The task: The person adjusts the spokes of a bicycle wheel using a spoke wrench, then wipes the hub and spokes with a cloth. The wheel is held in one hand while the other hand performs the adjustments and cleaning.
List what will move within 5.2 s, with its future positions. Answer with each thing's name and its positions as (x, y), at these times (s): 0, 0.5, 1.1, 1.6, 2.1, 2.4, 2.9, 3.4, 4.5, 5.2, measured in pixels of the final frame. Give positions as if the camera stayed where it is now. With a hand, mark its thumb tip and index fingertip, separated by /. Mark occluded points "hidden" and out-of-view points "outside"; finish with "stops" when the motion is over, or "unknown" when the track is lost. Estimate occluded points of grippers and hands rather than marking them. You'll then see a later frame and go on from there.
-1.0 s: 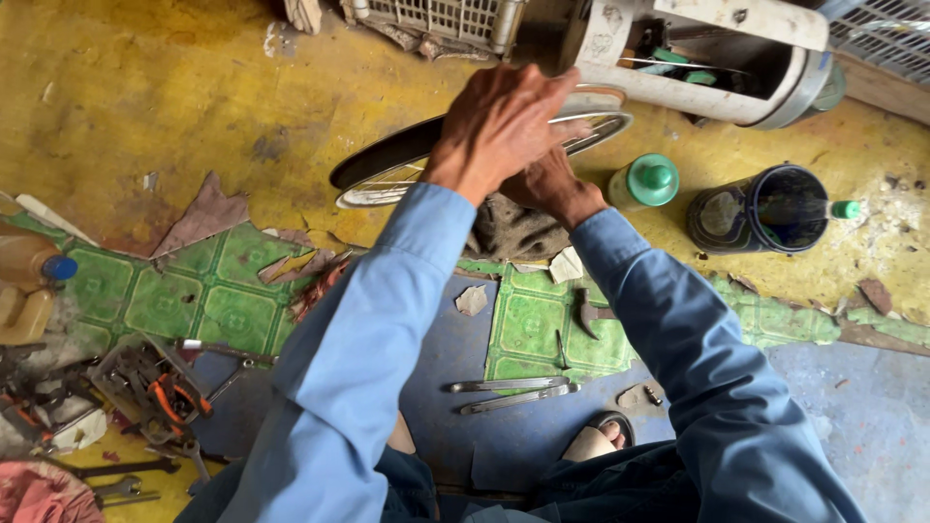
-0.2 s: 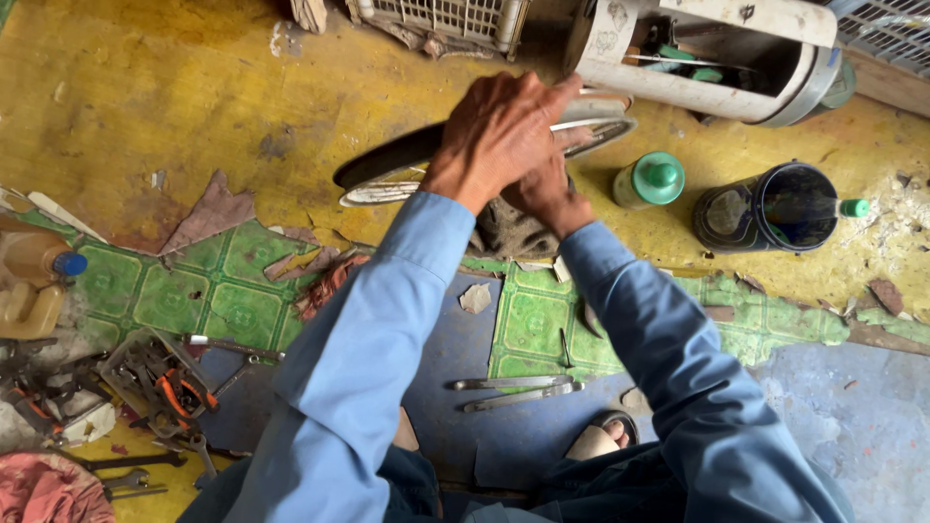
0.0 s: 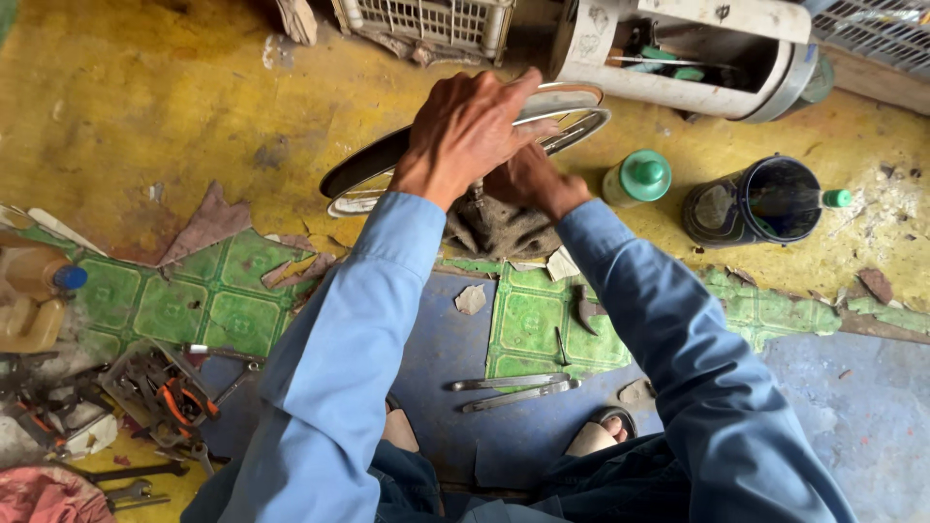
spoked bicycle wheel: (465, 150) (410, 154) (451, 154) (449, 156) (452, 158) (452, 157) (452, 156) (453, 153) (451, 154) (403, 156)
left hand: (547, 128)/(526, 76) (464, 130)/(432, 90) (491, 141)/(453, 107) (498, 140)/(458, 104) (505, 145)/(471, 104) (505, 142)/(463, 107) (506, 140)/(469, 104) (507, 130)/(472, 92) (498, 135)/(468, 93) (449, 130)/(431, 96)
right hand: (490, 156)/(481, 128) (489, 179)/(476, 158) (474, 177)/(469, 172) (475, 184)/(471, 180) (480, 183)/(475, 178) (483, 184)/(477, 180) (485, 183)/(485, 185) (482, 172)/(484, 178) (482, 181)/(467, 183) (488, 201)/(467, 180)

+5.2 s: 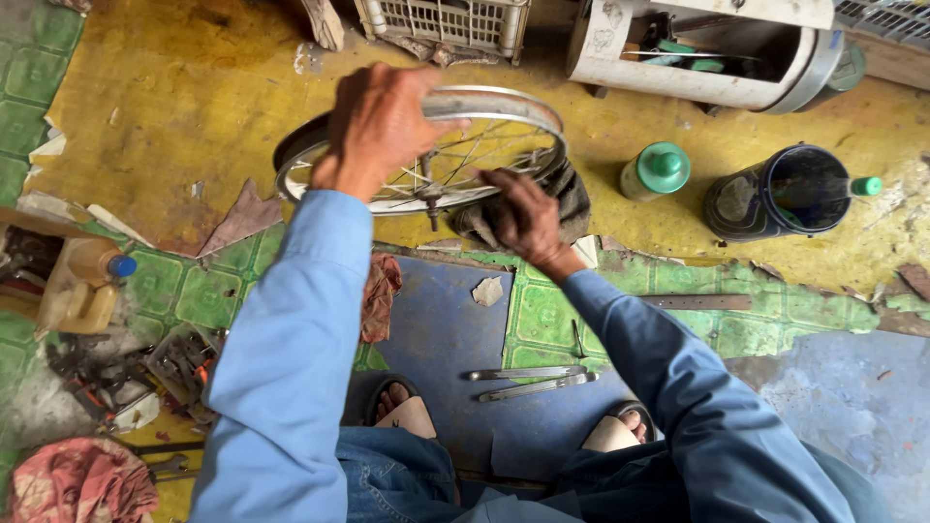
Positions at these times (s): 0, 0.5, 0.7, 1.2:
spoked bicycle wheel: (421, 150) (452, 149) stops
right hand: (503, 193)/(482, 172) (482, 172)/(469, 160) (479, 173)/(458, 158) (487, 176)/(466, 169)

